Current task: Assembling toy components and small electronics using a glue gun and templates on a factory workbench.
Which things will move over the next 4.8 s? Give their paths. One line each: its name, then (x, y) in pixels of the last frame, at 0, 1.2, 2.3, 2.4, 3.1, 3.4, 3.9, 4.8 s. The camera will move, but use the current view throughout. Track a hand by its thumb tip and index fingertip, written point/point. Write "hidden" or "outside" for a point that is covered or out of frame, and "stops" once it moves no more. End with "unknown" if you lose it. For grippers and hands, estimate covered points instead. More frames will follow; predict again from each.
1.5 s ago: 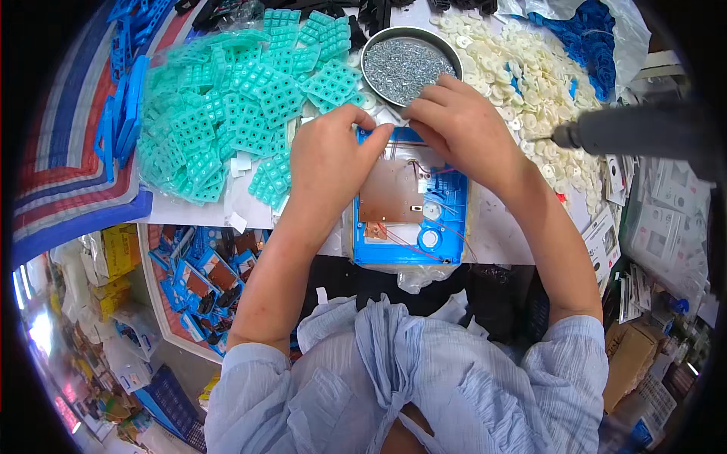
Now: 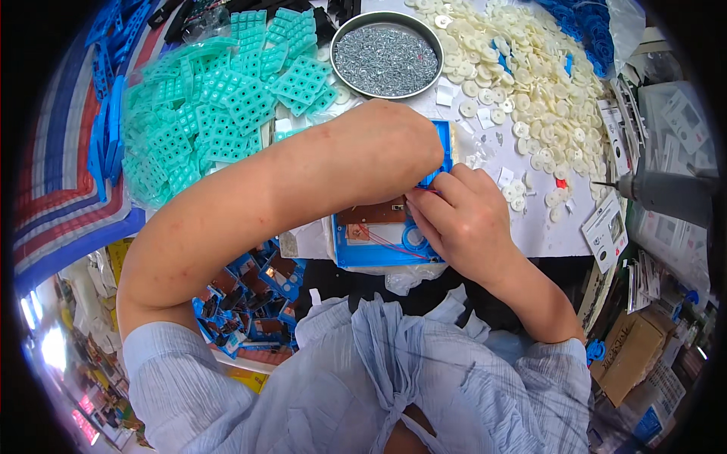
small switch with wires: hidden hidden hidden hidden hidden hidden (372, 111) (387, 146)
left hand: (400, 171)/(400, 164) (412, 151)/(412, 145) (401, 151)/(395, 146) (401, 150)/(394, 146) (404, 151)/(394, 146) (402, 146)/(388, 141) (350, 179)/(336, 179) (375, 159)/(373, 154)
right hand: (421, 212)/(421, 198) (441, 177)/(433, 164) (423, 179)/(426, 170) (422, 176)/(426, 168) (429, 203)/(415, 176) (426, 202)/(412, 171) (424, 211)/(413, 172) (402, 155)/(397, 143)

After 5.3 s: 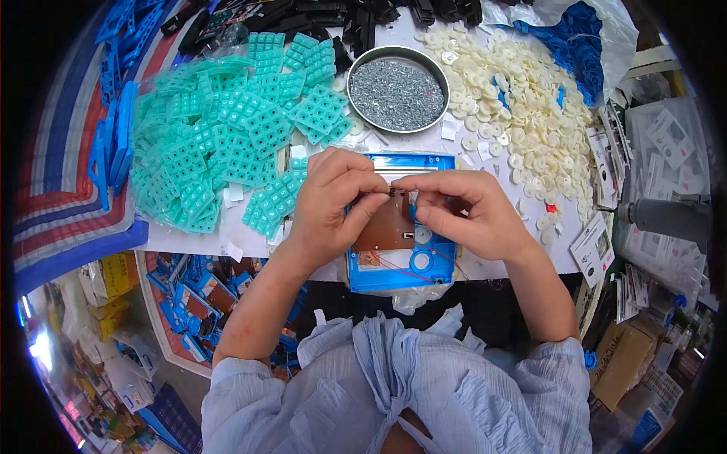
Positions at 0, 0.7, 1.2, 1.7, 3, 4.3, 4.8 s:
black plastic roller housing: hidden hidden (423, 3) (455, 33) (410, 239) (403, 221) (409, 223)
small switch with wires: (393, 191) (395, 193) (395, 191) (384, 194) (384, 190) (404, 205) (405, 207)
left hand: (382, 200)/(378, 190) (380, 202)/(382, 193) (380, 197)/(384, 190) (371, 200)/(375, 191) (377, 199)/(372, 197) (389, 205)/(399, 196) (385, 227)/(395, 205)
right hand: (423, 214)/(396, 186) (437, 226)/(410, 175) (424, 36)/(435, 14) (469, 42)/(483, 21) (431, 271)/(428, 222) (442, 243)/(421, 202) (440, 246)/(421, 202)

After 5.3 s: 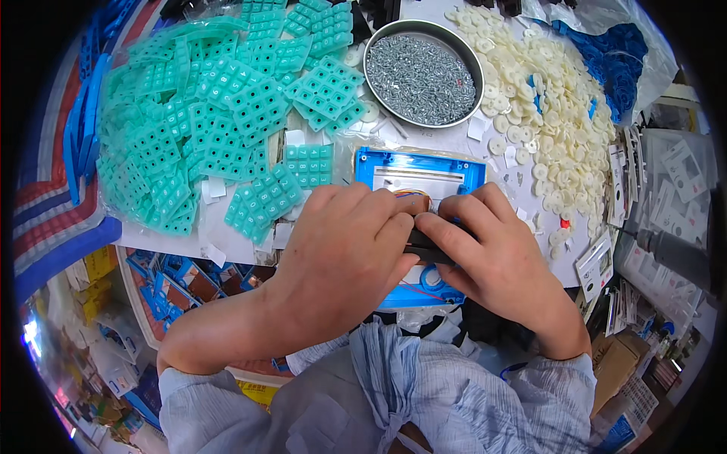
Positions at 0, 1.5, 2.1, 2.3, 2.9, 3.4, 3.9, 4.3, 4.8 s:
black plastic roller housing: (418, 242) (439, 246) (439, 246) (439, 246) (421, 242) (414, 242) (410, 246) (406, 249) (424, 236)
gray electric screwdriver: (679, 255) (667, 182) (624, 380) (637, 366) (627, 313) (606, 306) (588, 332) (573, 343) (666, 256)
left hand: (405, 263)/(414, 223) (439, 183)/(436, 177) (418, 254)/(422, 249) (417, 248)/(424, 247) (401, 267)/(400, 230) (394, 263)/(402, 228) (396, 251)/(400, 233) (397, 244)/(399, 234) (384, 259)/(404, 227)
right hand: (448, 263)/(422, 221) (689, 234)/(682, 128) outside/(608, 398) outside/(618, 395) (550, 378)/(595, 267) (490, 350)/(515, 238) (401, 315)/(452, 261) (372, 310)/(423, 248) (646, 298)/(690, 173)

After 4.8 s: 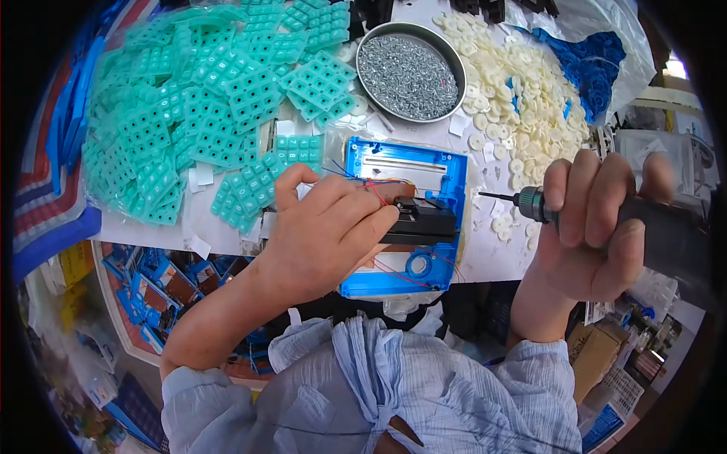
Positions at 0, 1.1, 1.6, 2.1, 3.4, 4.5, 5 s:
blue toy panel with brown circuit board: (401, 218) (401, 218) (401, 218) (401, 218) (401, 218) (398, 225) (149, 324)
black plastic roller housing: (411, 224) (409, 174) (411, 166) (425, 168) (425, 168) (436, 179) hidden
gray electric screwdriver: (642, 229) (670, 194) (670, 194) (670, 194) (622, 249) (616, 121) (666, 221)
left hand: (370, 248)/(392, 215) (377, 226)/(388, 171) (374, 222)/(390, 172) (405, 76)/(399, 68) (435, 225)/(436, 218) (408, 197)/(433, 145) (124, 320)/(120, 301)
right hand: (628, 255)/(656, 147) (444, 193)/(450, 148) (439, 189)/(442, 149) (689, 256)/(701, 197) (623, 281)/(645, 156) (558, 101)/(579, 50) (508, 77)/(506, 64)

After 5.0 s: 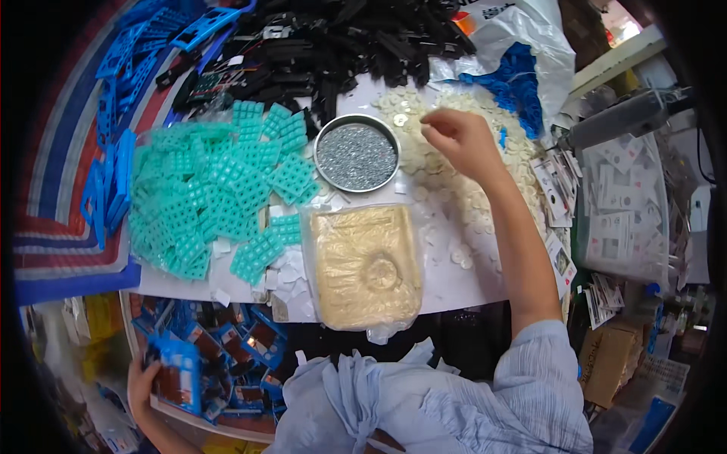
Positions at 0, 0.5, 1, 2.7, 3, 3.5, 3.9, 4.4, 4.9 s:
blue toy panel with brown circuit board: (178, 372) (175, 348) hidden hidden hidden hidden hidden hidden hidden
small blue wheel knob: hidden hidden (401, 211) (382, 267) (381, 271) stops
blue plastic panel with keypad holes: hidden hidden hidden (124, 182) (124, 182) (106, 198) (68, 181) (245, 251) (350, 238)
left hand: (155, 364)/(152, 350) (176, 348)/(152, 339) (371, 238)/(367, 214) (370, 321)/(381, 290) (259, 230)/(254, 203) (92, 181)/(81, 195) (71, 184)/(72, 182) (195, 250)/(201, 230) (287, 227)/(312, 222)
right hand: (426, 132)/(426, 121) (505, 89)/(504, 84) (417, 207)/(409, 192) (403, 310)/(395, 281) (408, 307)/(397, 280) (404, 310)/(393, 284) (527, 211)/(534, 195) (605, 178)/(597, 175) (549, 310)/(526, 301)

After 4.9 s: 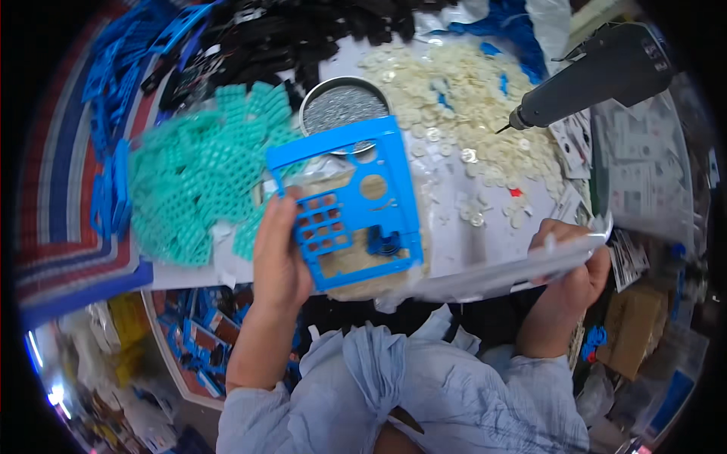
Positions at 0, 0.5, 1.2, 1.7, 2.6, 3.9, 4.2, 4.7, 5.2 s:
blue plastic panel with keypad holes: (346, 204) (366, 258) (361, 215) (354, 223) (350, 230) (318, 208) (298, 201) (283, 239) (304, 233)
white printed faceplate: (505, 270) (384, 268) (327, 230) (340, 230) (345, 229) (442, 239) (639, 269) (623, 239) hidden
left hand: (273, 201)/(302, 193) (323, 244)/(333, 209) (307, 252)/(265, 190) (312, 248)/(278, 189) (304, 263)/(277, 196) (298, 242)/(272, 199) (271, 237)/(248, 199) (270, 280)/(235, 245) (283, 273)/(254, 234)
right hand: (568, 271)/(541, 260) (318, 204)/(286, 175) (382, 265)/(371, 204) (389, 272)/(370, 203) (396, 258)/(360, 209) (507, 287)/(507, 263) (640, 282)/(649, 278) (655, 252)/(657, 250) (581, 287)/(582, 263)

